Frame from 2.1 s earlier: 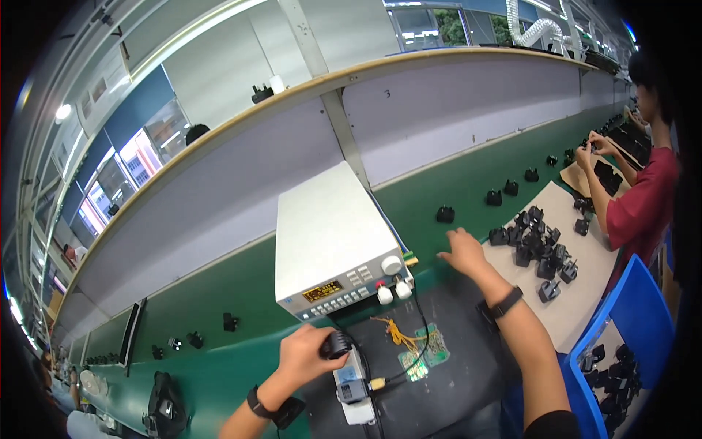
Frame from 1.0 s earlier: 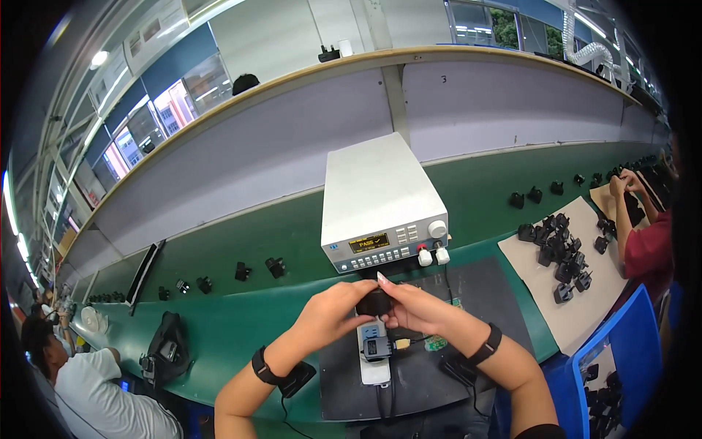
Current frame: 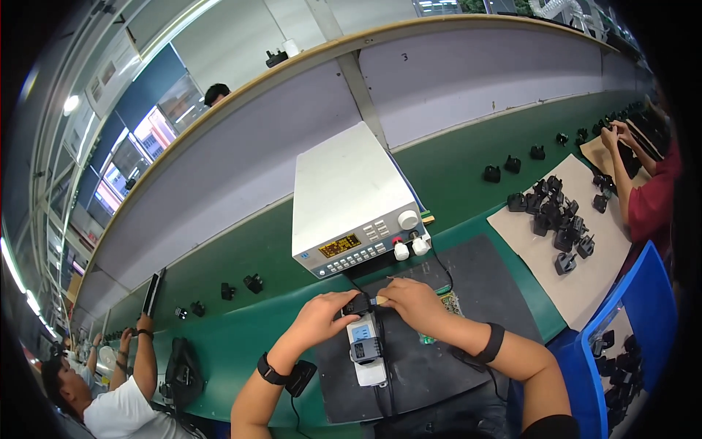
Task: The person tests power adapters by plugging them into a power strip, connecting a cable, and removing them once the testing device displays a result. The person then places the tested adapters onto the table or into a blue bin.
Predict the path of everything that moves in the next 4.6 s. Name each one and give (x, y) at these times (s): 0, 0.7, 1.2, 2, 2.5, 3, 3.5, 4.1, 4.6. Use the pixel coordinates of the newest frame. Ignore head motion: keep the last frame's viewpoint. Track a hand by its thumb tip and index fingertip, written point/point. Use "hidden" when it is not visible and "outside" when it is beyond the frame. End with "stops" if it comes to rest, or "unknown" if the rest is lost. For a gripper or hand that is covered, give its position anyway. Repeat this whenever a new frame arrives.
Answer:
black power adapter: (365, 350) (365, 349) (279, 281) (222, 292) stops
black power adapter: (356, 304) (355, 305) (355, 305) (355, 305) (355, 305) (355, 305) (355, 305) (345, 302) (273, 273)
black power adapter: (491, 173) (491, 173) (491, 173) (380, 341) (358, 350) (365, 349) stops
black power adapter: (512, 165) (512, 165) (512, 165) (512, 165) (512, 165) (512, 165) (512, 165) (512, 165) (457, 189)
left hand: (358, 319)/(360, 294) (366, 359)/(360, 327) (293, 293)/(276, 284) (372, 364)/(383, 331) (362, 359)/(356, 332) (363, 361)/(361, 335) (363, 364)/(362, 337) (354, 319)/(345, 294) (283, 281)/(272, 267)
right hand: (386, 305)/(381, 296) (403, 344)/(399, 329) (477, 235)/(480, 216) (388, 317)/(373, 333) (380, 295)/(377, 286) (405, 308)/(399, 298) (394, 349)/(387, 338) (458, 218)/(469, 189) (462, 210)/(466, 180)

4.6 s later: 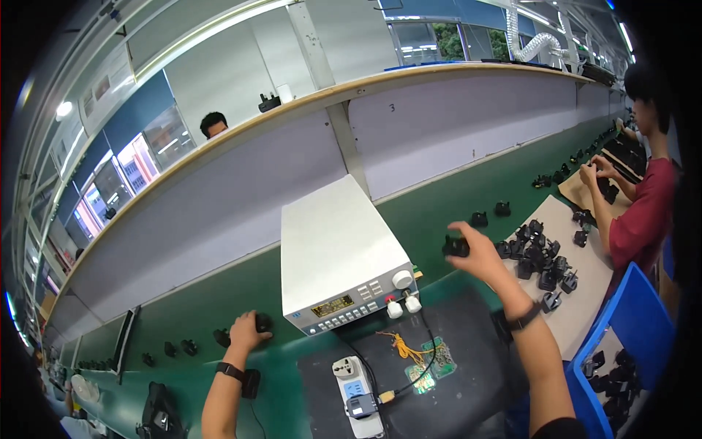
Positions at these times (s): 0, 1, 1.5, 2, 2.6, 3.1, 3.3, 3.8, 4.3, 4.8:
black power adapter: (262, 323) (247, 316) stops
black power adapter: (362, 406) (362, 406) (362, 406) (362, 406) (362, 406) (362, 406) (362, 406) (362, 406) (355, 401) (615, 345)
black power adapter: (456, 247) (346, 373) (347, 359) (355, 357) stops
left hand: (271, 331)/(260, 315) (351, 363)/(351, 344) (350, 368)/(346, 341) (351, 372)/(351, 344) (350, 368)/(351, 337) (354, 390)/(351, 362) (347, 386)/(352, 360) (345, 382)/(354, 359) (343, 375)/(352, 358) (348, 381)/(353, 356)
right hand: (454, 262)/(457, 232) (366, 376)/(357, 341) (373, 367)/(371, 345) (385, 383)/(383, 367) (385, 383)/(379, 370) (383, 362)/(382, 355) (379, 359)/(379, 355) (382, 360)/(373, 347) (369, 413)/(362, 393) (599, 361)/(609, 342)

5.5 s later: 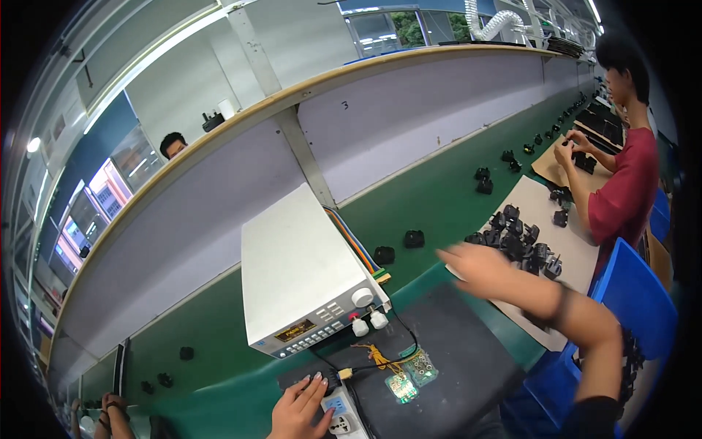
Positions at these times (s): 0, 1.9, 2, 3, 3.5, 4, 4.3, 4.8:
black power adapter: (327, 382) (327, 382) (327, 382) (322, 386) (232, 344) (202, 375) stops
black power adapter: (383, 255) (347, 420) stops
black power adapter: (414, 238) (414, 238) (414, 238) (388, 262) (412, 344) (320, 397) (317, 382) (324, 381)
left hand: (328, 409)/(328, 382) (351, 430)/(342, 409) (350, 430)/(342, 409) (328, 394)/(317, 371) (241, 349)/(228, 344) (327, 403)/(319, 372) (323, 387)/(315, 366) (326, 391)/(322, 367)
right hand: (463, 280)/(453, 256) (375, 416)/(366, 407) (375, 416)/(367, 408) (395, 260)/(382, 247) (420, 354)/(408, 326) (331, 360)/(325, 379) (378, 417)/(366, 404) (357, 372)/(351, 363)

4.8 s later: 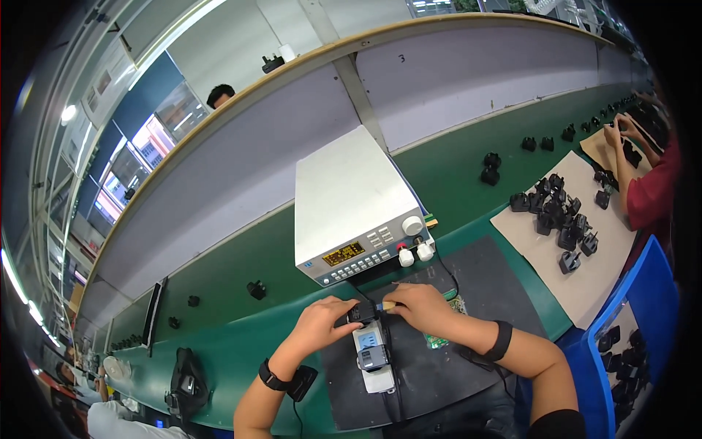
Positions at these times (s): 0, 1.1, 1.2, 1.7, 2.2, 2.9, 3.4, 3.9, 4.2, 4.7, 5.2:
black power adapter: (373, 358) (270, 288) (275, 271) (261, 280) stops
black power adapter: (489, 176) (489, 176) (474, 177) (426, 230) (354, 358) (372, 357) (381, 354) (377, 354) (382, 358) (373, 357) (376, 356)
black power adapter: (491, 161) (491, 161) (491, 161) (491, 161) (491, 161) (491, 161) (491, 161) (491, 161) (448, 183) (519, 242) (522, 241)
left hand: (360, 327)/(359, 302) (281, 303)/(266, 294) (285, 284)/(270, 279) (328, 328)/(321, 308) (361, 372)/(363, 346) (365, 373)/(367, 346) (366, 374)/(369, 346) (365, 373)/(368, 346) (373, 378)/(374, 353) (379, 371)/(377, 344) (382, 369)/(379, 342)
right hand: (393, 311)/(388, 301) (465, 246)/(476, 237) (474, 195)/(486, 176) (459, 259)/(459, 247) (379, 330)/(383, 352) (406, 310)/(401, 302) (398, 364)/(393, 352) (465, 248)/(466, 229) (446, 191)/(440, 180) (525, 248)/(521, 236) (413, 355)/(406, 345)

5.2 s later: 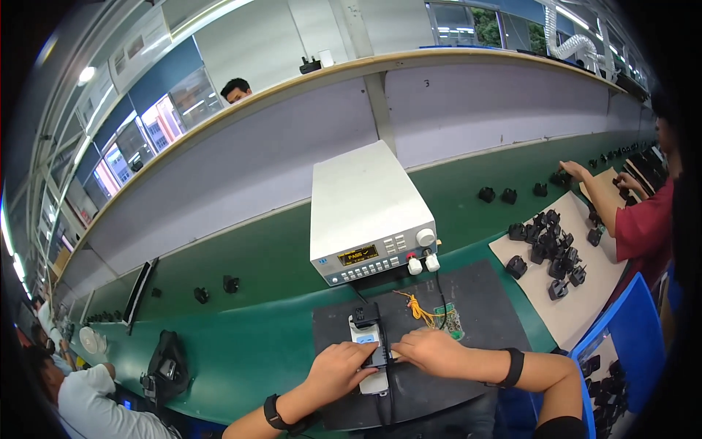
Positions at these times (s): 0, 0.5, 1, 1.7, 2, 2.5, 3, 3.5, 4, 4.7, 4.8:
black power adapter: (365, 315) (365, 315) (365, 315) (365, 315) (365, 315) (365, 315) (365, 315) (365, 315) (365, 315) (295, 292) (273, 282)
black power adapter: (374, 357) (371, 362) (371, 362) (372, 359) (282, 282) (265, 271) stops
black power adapter: (517, 266) (517, 266) (517, 266) (506, 265) (518, 266) (420, 344) (365, 356) (370, 357) stops
black power adapter: (486, 194) (486, 194) (486, 194) (486, 194) (486, 194) (486, 194) (486, 194) (486, 194) (486, 194) (486, 194) (438, 201)
left hand: (376, 372)/(376, 345) (362, 351)/(364, 316) (366, 356)/(364, 317) (369, 371)/(362, 350) (293, 298)/(278, 287) (295, 286)/(284, 266) (366, 372)/(364, 345) (366, 374)/(366, 347) (367, 377)/(367, 348) (300, 311)/(289, 289) (284, 296)/(270, 283)
right hand: (406, 362)/(400, 352) (392, 324)/(391, 316) (384, 324)/(384, 317) (502, 276)/(511, 260) (521, 276)/(521, 255) (430, 338)/(417, 328) (389, 315)/(387, 298) (403, 357)/(400, 351) (391, 366)/(392, 356) (436, 220)/(431, 201) (432, 225)/(424, 209)

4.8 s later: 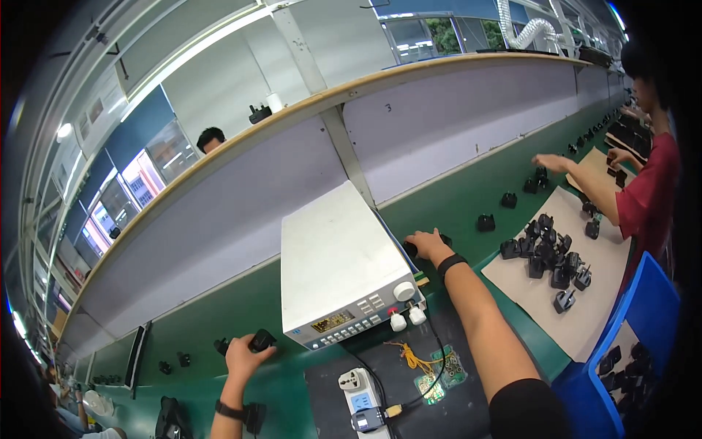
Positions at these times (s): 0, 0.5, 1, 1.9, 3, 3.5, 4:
black power adapter: (261, 341) (240, 359) stops
black power adapter: (410, 248) (375, 383) (340, 388) (357, 373) (359, 370) (355, 370) (354, 371)
left hand: (276, 353)/(260, 341) (355, 401)/(349, 362) (353, 381)/(349, 355) (356, 384)/(351, 359) (355, 385)/(353, 358) (354, 383)/(350, 356) (374, 429)/(365, 401)
right hand: (421, 255)/(411, 239) (401, 373)/(393, 370) (399, 413)/(392, 403) (381, 367)/(383, 362) (376, 370)/(378, 361) (374, 370)/(380, 361) (453, 295)/(451, 284)

